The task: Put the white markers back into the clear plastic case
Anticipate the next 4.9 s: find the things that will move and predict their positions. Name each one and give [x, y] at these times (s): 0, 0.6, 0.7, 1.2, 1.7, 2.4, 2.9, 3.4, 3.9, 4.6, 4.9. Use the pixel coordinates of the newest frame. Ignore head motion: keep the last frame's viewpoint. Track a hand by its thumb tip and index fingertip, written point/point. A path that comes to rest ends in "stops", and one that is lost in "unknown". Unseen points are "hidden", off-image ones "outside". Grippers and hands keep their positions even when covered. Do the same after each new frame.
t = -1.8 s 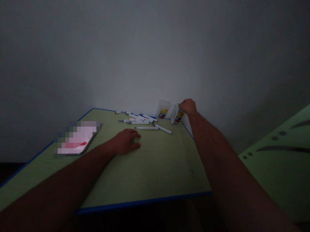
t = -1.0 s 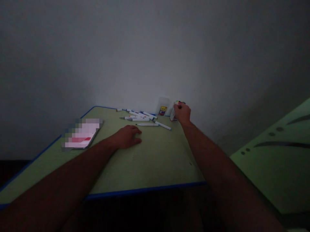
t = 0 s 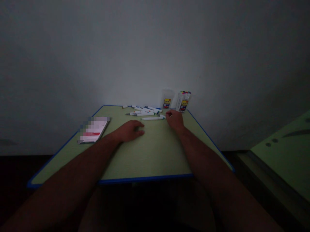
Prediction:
white marker with light blue end: [152, 119] [152, 119] [152, 119] [153, 120] [154, 122] [162, 115] [163, 112] [164, 113] [164, 113] [161, 117] [159, 118]
left hand: [144, 132]/[144, 126] [141, 127]/[140, 126] [141, 127]/[140, 126] [142, 127]/[140, 126] [141, 127]/[139, 125] [142, 119]/[142, 118] [150, 114]/[150, 112] [151, 116]/[152, 114] [151, 116]/[151, 113] [145, 117]/[145, 116] [143, 122]/[142, 120]
right hand: [167, 115]/[165, 114] [159, 122]/[156, 115] [158, 123]/[155, 116] [157, 123]/[154, 116] [157, 124]/[155, 120] [164, 118]/[161, 116] [166, 117]/[164, 114] [166, 116]/[164, 114] [166, 116]/[164, 114] [161, 118]/[160, 115] [158, 120]/[157, 119]

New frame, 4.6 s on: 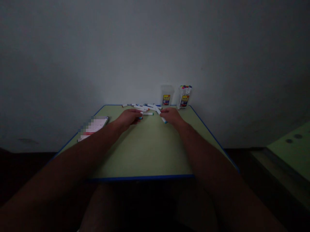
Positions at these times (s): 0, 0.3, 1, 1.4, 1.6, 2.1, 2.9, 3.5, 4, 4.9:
white marker with light blue end: [160, 114] [157, 116] [155, 118] [155, 119] [155, 119] [156, 121] [156, 122] [157, 119] [157, 118] [151, 120]
left hand: [143, 115]/[143, 114] [141, 120]/[140, 118] [141, 120]/[140, 119] [141, 121]/[141, 119] [140, 121]/[141, 119] [140, 120]/[141, 117] [140, 121]/[140, 118] [139, 121]/[140, 117] [137, 121]/[137, 117] [137, 121]/[138, 119]
right hand: [160, 115]/[160, 113] [157, 117]/[156, 117] [154, 119]/[155, 119] [155, 120]/[154, 118] [155, 120]/[153, 116] [155, 120]/[154, 116] [154, 119]/[154, 116] [154, 119]/[157, 114] [157, 119]/[156, 118] [156, 118]/[157, 117]

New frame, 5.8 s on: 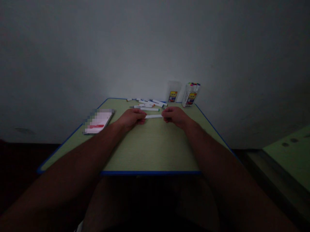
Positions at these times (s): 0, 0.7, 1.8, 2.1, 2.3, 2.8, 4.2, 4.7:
right hand: [160, 115]/[164, 114] [158, 119]/[157, 112] [163, 118]/[161, 113] stops

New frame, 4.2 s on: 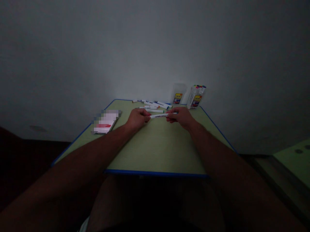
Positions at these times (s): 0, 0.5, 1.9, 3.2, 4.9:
white marker with light blue end: [163, 115] [162, 114] [166, 116] [176, 109] [211, 76]
white marker cap with light blue tip: [152, 117] [151, 116] [154, 114] [168, 115] hidden
left hand: [151, 118]/[150, 117] [150, 118]/[150, 116] [158, 119]/[156, 111] [153, 124]/[154, 119] [157, 124]/[157, 120]
right hand: [166, 116]/[167, 114] [165, 116]/[165, 113] [163, 119]/[161, 116] [178, 105]/[184, 99] [220, 63]/[222, 59]

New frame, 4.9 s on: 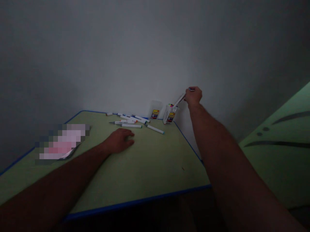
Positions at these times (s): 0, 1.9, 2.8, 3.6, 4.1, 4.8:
left hand: [134, 141]/[134, 136] [134, 141]/[134, 136] [132, 142]/[133, 136] [132, 142]/[132, 136] [131, 142]/[131, 136] [129, 138]/[128, 133]

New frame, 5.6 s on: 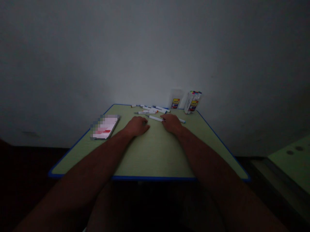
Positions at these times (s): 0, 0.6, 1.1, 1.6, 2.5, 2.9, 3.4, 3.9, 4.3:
white marker with green end: [155, 119] [171, 114] [178, 107] [178, 106] [170, 112] [166, 115] [166, 115] [169, 111] [168, 112]
left hand: [149, 126]/[147, 123] [148, 123]/[147, 120] [162, 112]/[163, 111] [169, 112]/[168, 112] [148, 118]/[148, 114] stops
right hand: [163, 121]/[160, 117] [177, 115]/[175, 116] [183, 111]/[181, 112] [183, 110]/[181, 111] unknown

